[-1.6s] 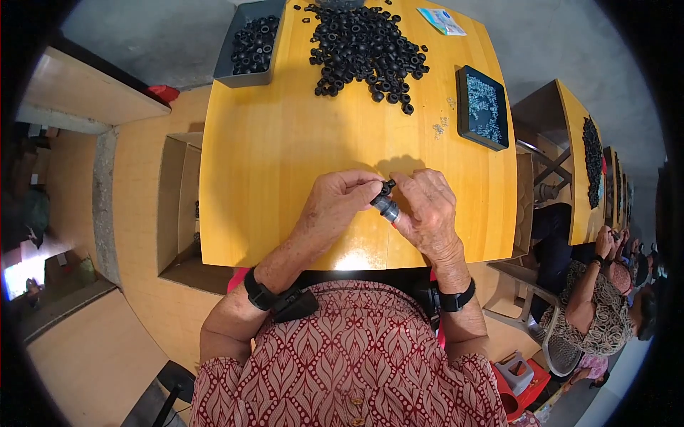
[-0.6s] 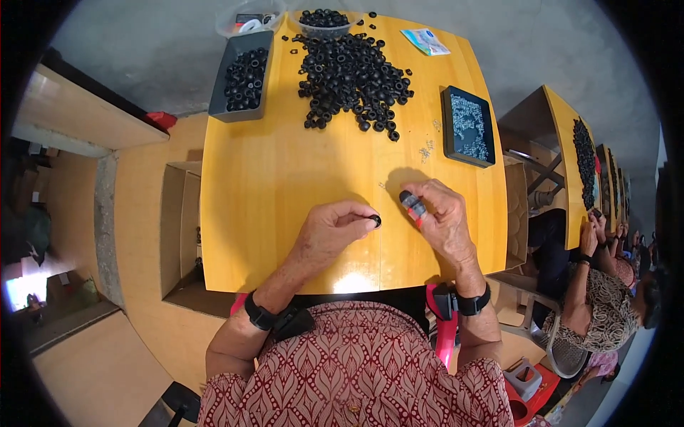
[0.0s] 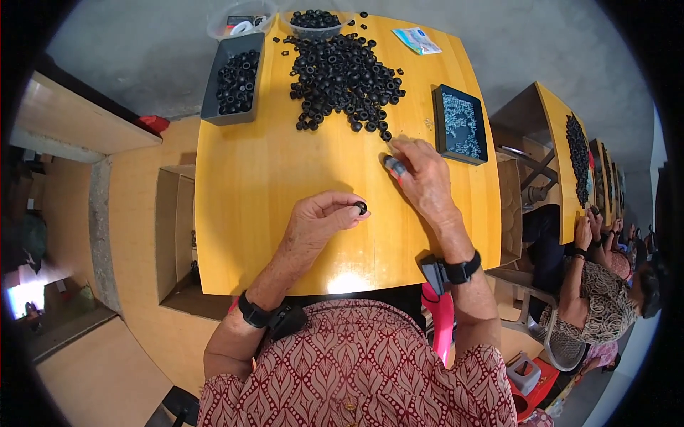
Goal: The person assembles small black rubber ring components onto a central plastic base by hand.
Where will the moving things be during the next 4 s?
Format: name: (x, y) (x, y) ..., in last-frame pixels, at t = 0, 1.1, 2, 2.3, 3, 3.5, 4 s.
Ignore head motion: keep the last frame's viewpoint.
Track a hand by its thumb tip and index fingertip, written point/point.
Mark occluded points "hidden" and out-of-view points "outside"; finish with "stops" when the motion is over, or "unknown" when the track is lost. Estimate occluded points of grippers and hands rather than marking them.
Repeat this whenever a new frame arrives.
black rubber ring: (361, 208) (368, 206) (358, 206) (350, 198) stops
left hand: (355, 211)/(360, 201) (358, 210)/(365, 200) (353, 207)/(359, 196) (345, 197)/(355, 189) stops
right hand: (395, 160)/(397, 147) (376, 208)/(378, 197) (375, 226)/(369, 209) (396, 172)/(390, 155) (352, 110)/(350, 99) (385, 162)/(375, 146) (392, 192)/(388, 178)

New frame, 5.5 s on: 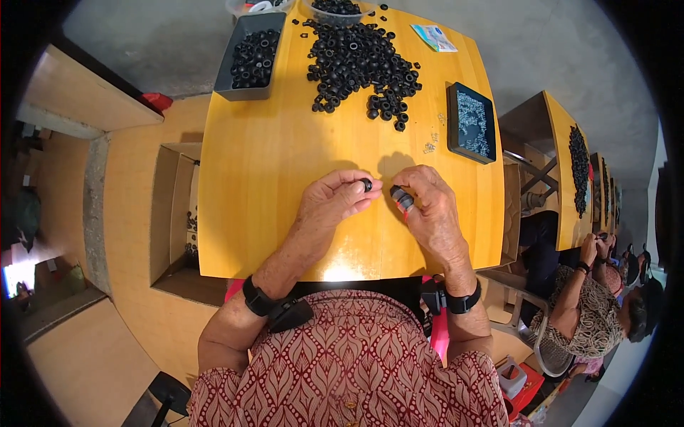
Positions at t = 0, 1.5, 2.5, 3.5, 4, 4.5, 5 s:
black rubber ring: (367, 185) (356, 174) (360, 177) (360, 178) (361, 179) (362, 181) (365, 184)
left hand: (362, 185)/(371, 180) (348, 174)/(356, 166) (349, 177)/(358, 169) (353, 179)/(362, 171) (358, 187)/(361, 173) (360, 189)/(361, 176) (363, 192)/(367, 179)
right hand: (399, 196)/(396, 180) (390, 184)/(389, 172) (378, 191)/(380, 176) (380, 198)/(377, 181) (379, 199)/(377, 180) (379, 206)/(378, 186) (382, 209)/(382, 192)

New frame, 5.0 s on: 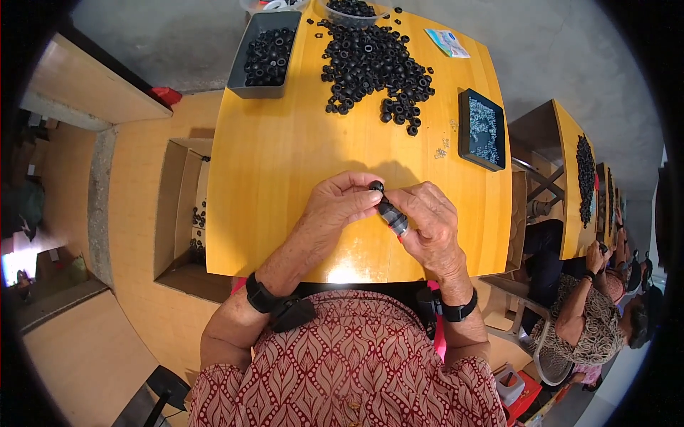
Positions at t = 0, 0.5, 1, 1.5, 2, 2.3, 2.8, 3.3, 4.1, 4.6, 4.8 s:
black rubber ring: (376, 187) (389, 200) (391, 204) (392, 205) (391, 206) (391, 207) (391, 208) stops
left hand: (374, 194)/(378, 182) (379, 202)/(390, 193) (381, 200)/(394, 197) (384, 206)/(395, 198) (385, 206)/(394, 199) (385, 208)/(393, 200) (386, 214)/(392, 204) (388, 213)/(397, 204) (386, 216)/(392, 207) (392, 221)/(398, 215) (389, 218)/(395, 212)
right hand: (392, 212)/(393, 196) (413, 216)/(413, 201) (416, 216)/(415, 199) (415, 220)/(411, 201) (413, 220)/(409, 200) (413, 222)/(409, 202) (412, 221)/(407, 207) (413, 223)/(411, 210) (412, 226)/(403, 212) (410, 231)/(408, 217) (404, 224)/(408, 208)

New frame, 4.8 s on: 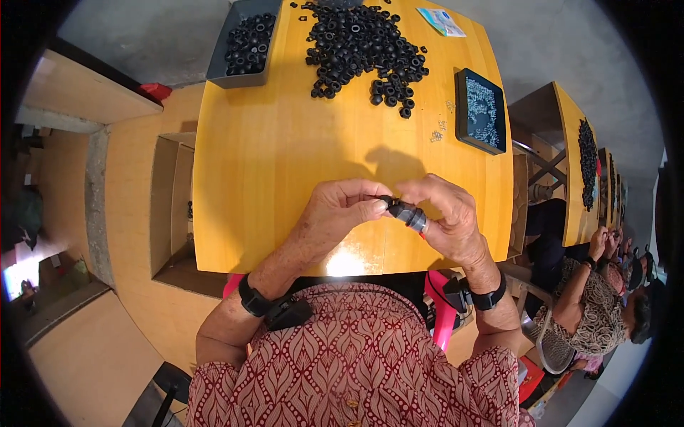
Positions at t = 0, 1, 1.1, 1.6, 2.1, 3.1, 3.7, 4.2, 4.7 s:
right hand: (398, 212)/(402, 195) (391, 222)/(399, 194) (390, 219)/(400, 193) (388, 220)/(400, 198) (385, 225)/(398, 192) (392, 214)/(403, 192) (391, 212)/(403, 193) (389, 210)/(398, 192) (388, 207)/(398, 185)

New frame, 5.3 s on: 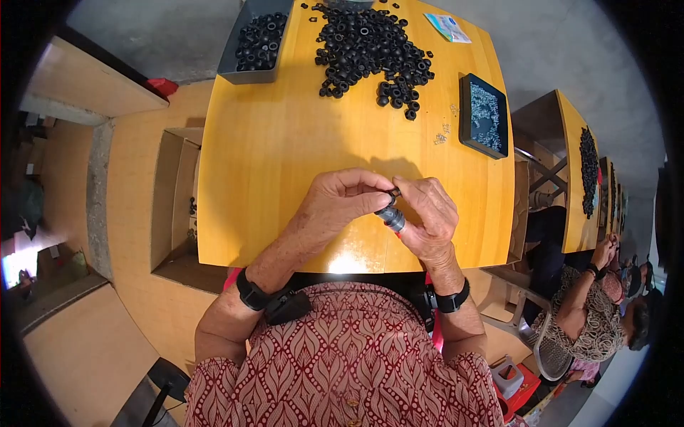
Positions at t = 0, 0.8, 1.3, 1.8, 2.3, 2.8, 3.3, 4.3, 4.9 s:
black rubber ring: (391, 197) (386, 196) (386, 199) (389, 199) (373, 199) (357, 209) (370, 213) (378, 207) (403, 192)
small square black plastic piece: (395, 192) (389, 191) (389, 195) (395, 194) (381, 193) (379, 200) (377, 207) hidden hidden
left hand: (382, 198)/(389, 188) (379, 193)/(382, 187) (381, 198)/(385, 191) (377, 186)/(385, 186) (370, 169)/(384, 166) (347, 167)/(390, 164) (348, 155)/(402, 158) (376, 158)/(425, 179) (358, 149)/(397, 157)
right hand: (383, 205)/(397, 180) (382, 204)/(391, 176) (384, 208)/(393, 180) (390, 205)/(397, 183) (375, 204)/(384, 189) (353, 216)/(362, 202) (367, 213)/(377, 197) (372, 211)/(383, 206) (393, 194)/(407, 184)

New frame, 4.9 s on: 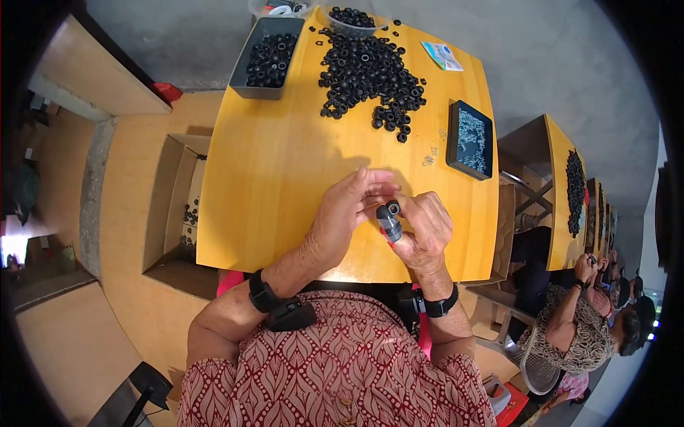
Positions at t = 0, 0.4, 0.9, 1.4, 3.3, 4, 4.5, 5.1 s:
black rubber ring: (393, 207) (368, 207) (189, 183) hidden hidden hidden hidden hidden
left hand: (355, 166)/(389, 175) (360, 208)/(365, 189) (185, 188)/(183, 174) (233, 188)/(232, 167) (373, 172)/(377, 163) (377, 175)/(382, 165) stops
right hand: (384, 209)/(397, 200) (365, 213)/(376, 195) (377, 209)/(370, 189) (394, 218)/(390, 198) (397, 216)/(401, 187) (438, 182)/(442, 161) (427, 179)/(435, 154) (454, 200)/(462, 177)

